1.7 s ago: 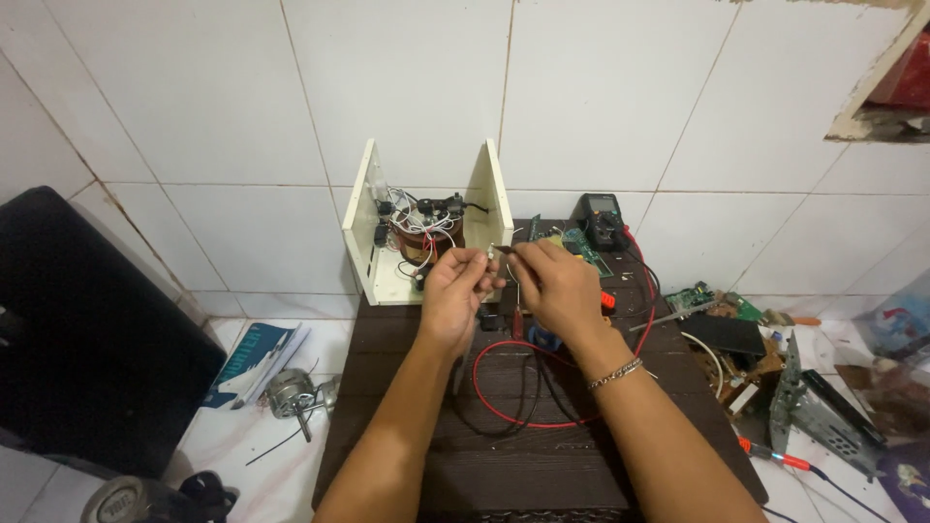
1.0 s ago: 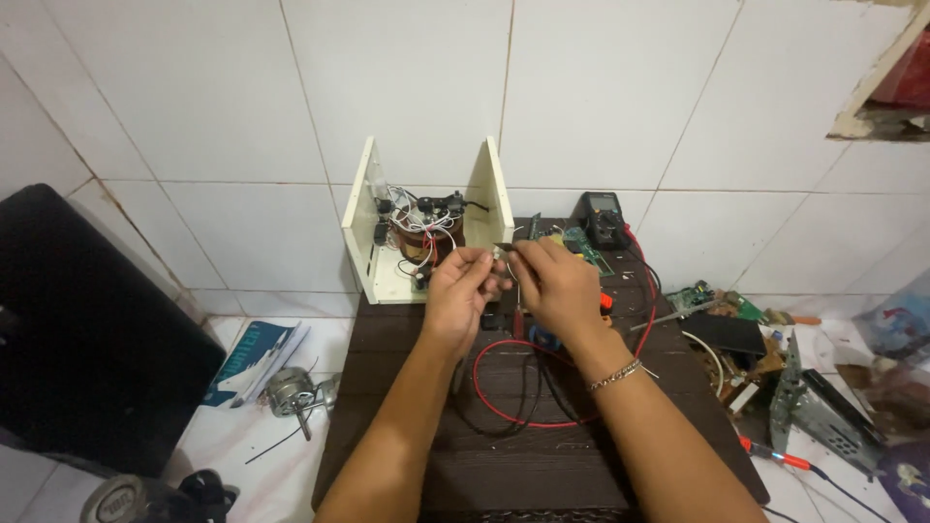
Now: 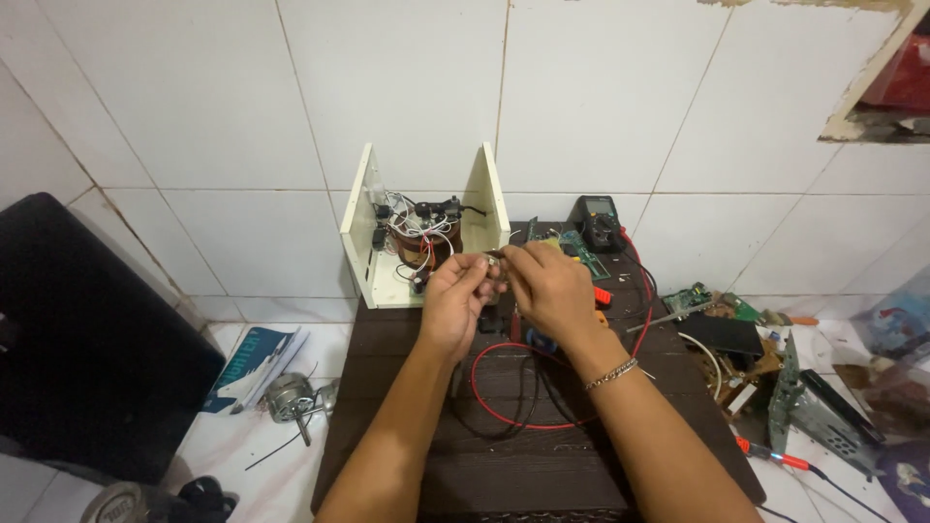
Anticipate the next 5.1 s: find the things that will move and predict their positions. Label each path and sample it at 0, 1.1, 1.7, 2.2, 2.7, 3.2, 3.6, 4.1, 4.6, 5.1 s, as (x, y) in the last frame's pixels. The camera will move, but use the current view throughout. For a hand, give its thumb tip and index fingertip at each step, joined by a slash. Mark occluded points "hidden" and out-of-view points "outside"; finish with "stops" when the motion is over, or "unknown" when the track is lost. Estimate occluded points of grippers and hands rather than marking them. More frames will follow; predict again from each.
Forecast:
right hand: (509, 260)/(504, 251) (523, 247)/(522, 240) (523, 251)/(523, 245) (508, 261)/(508, 252) (503, 264)/(507, 254) (517, 255)/(519, 248) (501, 263)/(503, 253) stops

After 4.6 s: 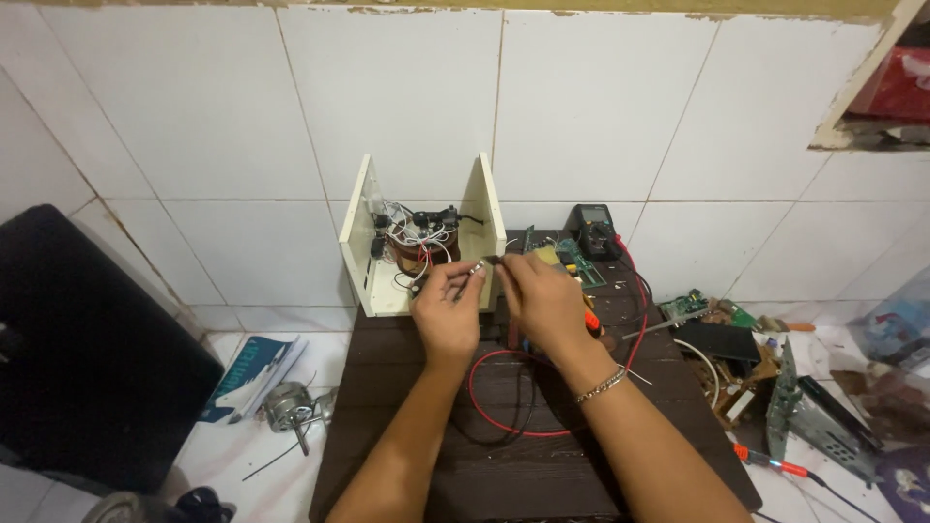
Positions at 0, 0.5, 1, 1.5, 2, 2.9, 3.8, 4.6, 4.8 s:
orange utility knife: (543, 288) (545, 289) (547, 288) (548, 286) (547, 286) (543, 285) (525, 269) stops
small metal switch contact: (477, 267) (474, 267) (472, 265) (472, 269) (482, 267) (495, 272) (494, 264) stops
left hand: (482, 272)/(473, 265) (481, 271)/(472, 264) (479, 270)/(471, 263) (476, 271)/(466, 267) (484, 269)/(483, 264) (484, 264)/(498, 273) (473, 290)/(475, 295) (498, 271)/(502, 286) (488, 277)/(484, 255)

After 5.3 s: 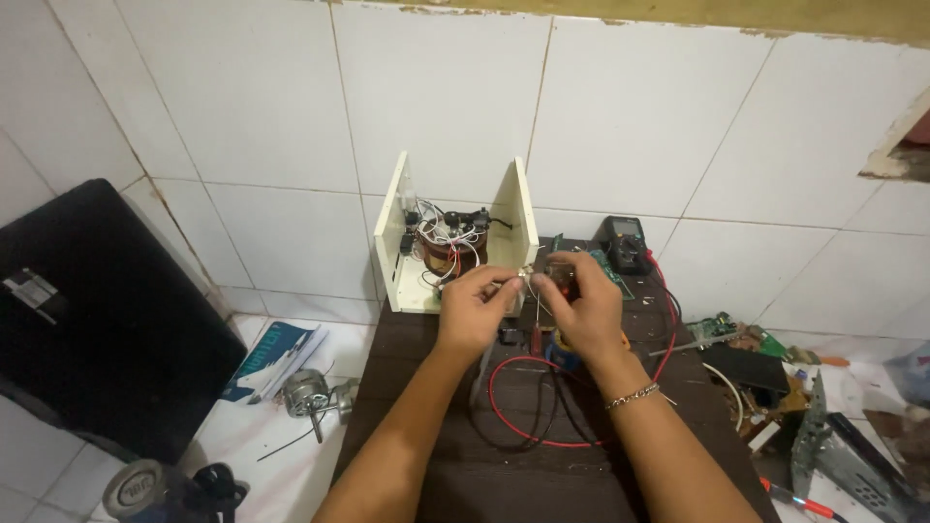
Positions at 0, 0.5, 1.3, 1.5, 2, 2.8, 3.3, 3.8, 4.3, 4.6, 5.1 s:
orange utility knife: (564, 280) (564, 289) (563, 291) (564, 290) (563, 288) (605, 300) (611, 313) stops
small metal switch contact: (525, 273) (520, 277) (518, 279) (520, 277) (519, 276) (531, 294) (521, 290) (550, 265) (537, 264) (536, 266) (516, 286)
small black switch housing: (510, 336) (510, 336) (510, 336) (510, 336) (510, 336) (510, 336) (510, 336) (512, 323) (516, 289) (506, 276) (502, 274)
left hand: (517, 285)/(519, 280) (515, 282)/(521, 279) (514, 281)/(520, 282) (515, 282)/(520, 283) (514, 281)/(520, 282) (524, 300)/(526, 304) (515, 299)/(522, 300) (523, 322)/(517, 309) (515, 301)/(506, 287) (505, 286)/(504, 278) (500, 283)/(494, 279)
right hand: (535, 280)/(549, 259) (536, 281)/(536, 271) (531, 278)/(533, 277) (531, 278)/(533, 275) (530, 277)/(534, 274) (580, 274)/(587, 267) (530, 297)/(528, 284) (554, 272)/(551, 261) (562, 265)/(554, 256) (543, 274)/(538, 266) (522, 288)/(522, 278)

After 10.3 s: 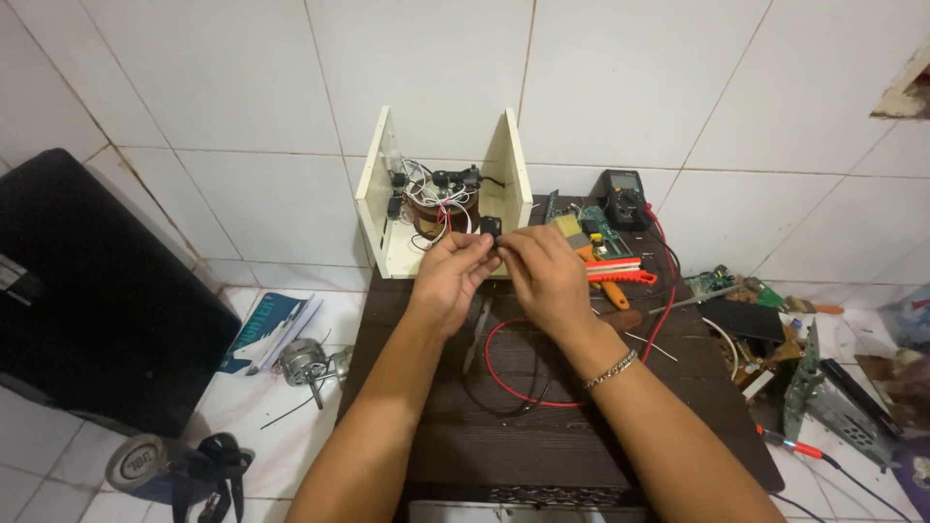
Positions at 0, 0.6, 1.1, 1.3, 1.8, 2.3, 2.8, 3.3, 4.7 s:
orange utility knife: (603, 272) (603, 272) (574, 275) (585, 258) (581, 276) (564, 277) (560, 272) (564, 262) (600, 272)
small black switch housing: (490, 228) (489, 234) (482, 249) (484, 245) (480, 237) (496, 257) (499, 262) (514, 265) (510, 260)
left hand: (486, 236)/(478, 242) (480, 233)/(477, 233) (472, 239)/(485, 227) (470, 234)/(486, 230) (458, 227)/(473, 235) (476, 249)/(491, 257) (482, 252)/(493, 260) (503, 257)/(507, 266) (496, 258)/(505, 253)
right hand: (504, 245)/(499, 240) (509, 246)/(511, 236) (566, 282)/(555, 271) (572, 262)/(563, 244) (551, 289)/(557, 284) (552, 306)/(544, 299) (550, 302)/(547, 296) (538, 288)/(547, 287) (518, 252)/(516, 246)

